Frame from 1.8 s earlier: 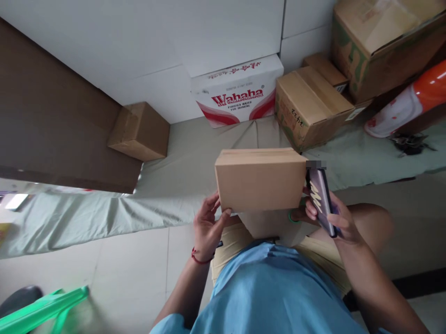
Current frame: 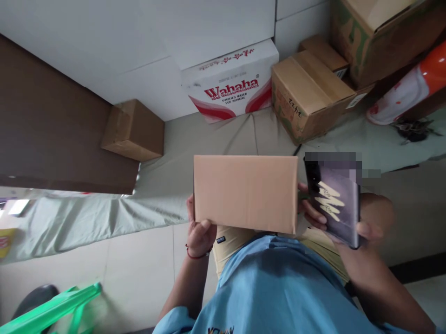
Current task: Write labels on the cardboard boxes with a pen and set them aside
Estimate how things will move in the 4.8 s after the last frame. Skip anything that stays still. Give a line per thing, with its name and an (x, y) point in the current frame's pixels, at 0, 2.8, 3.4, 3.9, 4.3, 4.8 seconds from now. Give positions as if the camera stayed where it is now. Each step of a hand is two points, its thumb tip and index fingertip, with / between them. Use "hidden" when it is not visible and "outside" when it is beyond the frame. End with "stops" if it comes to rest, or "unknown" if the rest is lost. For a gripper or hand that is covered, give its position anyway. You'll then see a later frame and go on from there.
plain brown cardboard box with a torn corner: (245, 193) hidden (206, 173) (211, 163) (220, 158) (232, 169)
dark smartphone: (333, 199) (184, 216) (237, 170) (303, 163) (345, 165) (348, 155)
right hand: (362, 230)/(307, 189) (208, 274)/(203, 193) (246, 195)/(264, 157) (297, 181)/(313, 165) (333, 170)/(353, 167) (317, 158)/(314, 150)

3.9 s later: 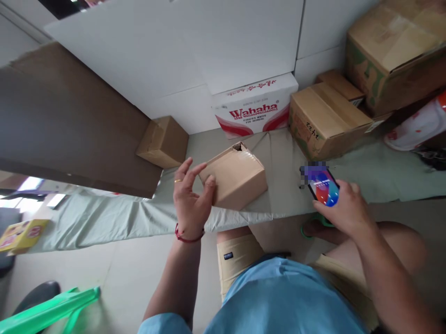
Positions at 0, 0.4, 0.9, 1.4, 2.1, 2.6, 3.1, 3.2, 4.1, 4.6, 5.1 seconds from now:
plain brown cardboard box with a torn corner: (234, 176) (241, 172) (255, 183) (266, 196) (268, 197) (269, 199) (270, 198) (271, 197) (271, 198) (271, 198) (269, 194)
dark smartphone: (322, 184) (366, 189) (369, 179) stops
pen with a black grip: (311, 175) (311, 175) (311, 175) (304, 176) (288, 140) (266, 143) (262, 145) (260, 144) (262, 157) (264, 157) (309, 172)
left hand: (214, 176)/(208, 165) (246, 186)/(235, 155) (250, 208)/(255, 172) (261, 222)/(269, 187) (263, 223)/(265, 179) (263, 226)/(265, 180) (263, 225)/(265, 181) (264, 226)/(269, 184) (266, 227)/(276, 189) (265, 226)/(275, 188) (265, 220)/(274, 185)
right hand: (314, 201)/(330, 185) (352, 192)/(374, 191) (334, 179)/(330, 171) (316, 179)/(315, 178) (272, 165)/(274, 168) (272, 165)/(272, 171) (276, 169)/(279, 175) (280, 167)/(282, 174) (290, 162)/(289, 170) (286, 164)/(286, 171) (314, 172)/(308, 168)

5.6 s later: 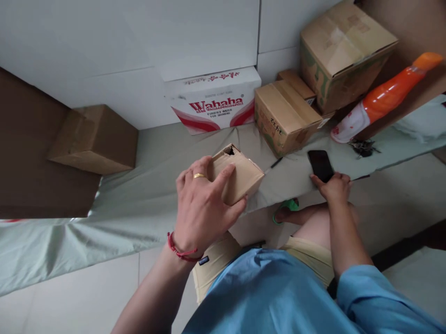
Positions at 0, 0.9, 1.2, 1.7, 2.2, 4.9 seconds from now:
plain brown cardboard box with a torn corner: (233, 176) (228, 167) (226, 162) (209, 156) (206, 157) (81, 197)
dark smartphone: (321, 167) (319, 173) (286, 170) (241, 152) (239, 162) hidden
left hand: (238, 195)/(233, 167) (222, 192)/(230, 165) (225, 182)/(233, 157) (227, 176)/(235, 156) (226, 174)/(232, 158) (62, 228)/(104, 221)
right hand: (312, 176)/(333, 176) (313, 181)/(321, 170) (279, 194)/(296, 160) (239, 179)/(265, 144) (233, 184)/(263, 149) unknown

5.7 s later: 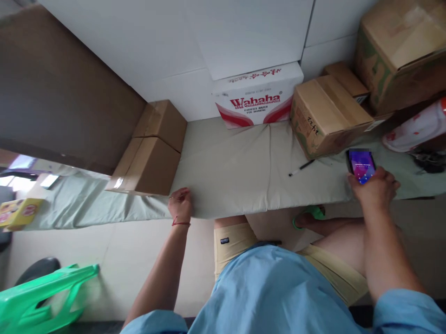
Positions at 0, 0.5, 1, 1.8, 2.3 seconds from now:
small green-printed coconut box marked 2422: (329, 114) (329, 114) (304, 142) (255, 195) (261, 197)
left hand: (188, 195)/(188, 193) (190, 193)/(191, 192) (190, 193)/(191, 192) (218, 208)/(215, 186) (214, 206)/(220, 187)
right hand: (348, 174)/(376, 168) (312, 148)/(369, 117) unknown

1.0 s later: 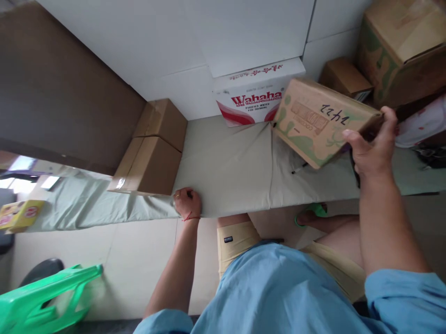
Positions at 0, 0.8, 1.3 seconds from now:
small green-printed coconut box marked 2422: (306, 139) (259, 193) (265, 194)
left hand: (193, 192)/(193, 191) (221, 207)/(218, 184) (218, 205)/(223, 185)

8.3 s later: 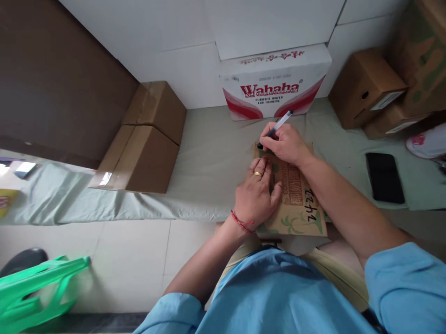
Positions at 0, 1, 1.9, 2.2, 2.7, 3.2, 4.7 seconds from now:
pen with a black grip: (277, 126) (275, 127) (278, 125) (277, 124) (282, 123) (355, 123) (329, 171)
left hand: (279, 182)/(271, 162) (279, 182)/(272, 162) (279, 182)/(272, 162) (280, 182)/(272, 161) (280, 182)/(272, 161) (276, 186)/(275, 166) (283, 195)/(278, 171)
right hand: (263, 140)/(265, 143) (263, 140)/(264, 143) (265, 139)/(268, 141) (264, 139)/(269, 142) (266, 133)/(271, 137) (291, 146)/(293, 140) (369, 185)/(378, 175)

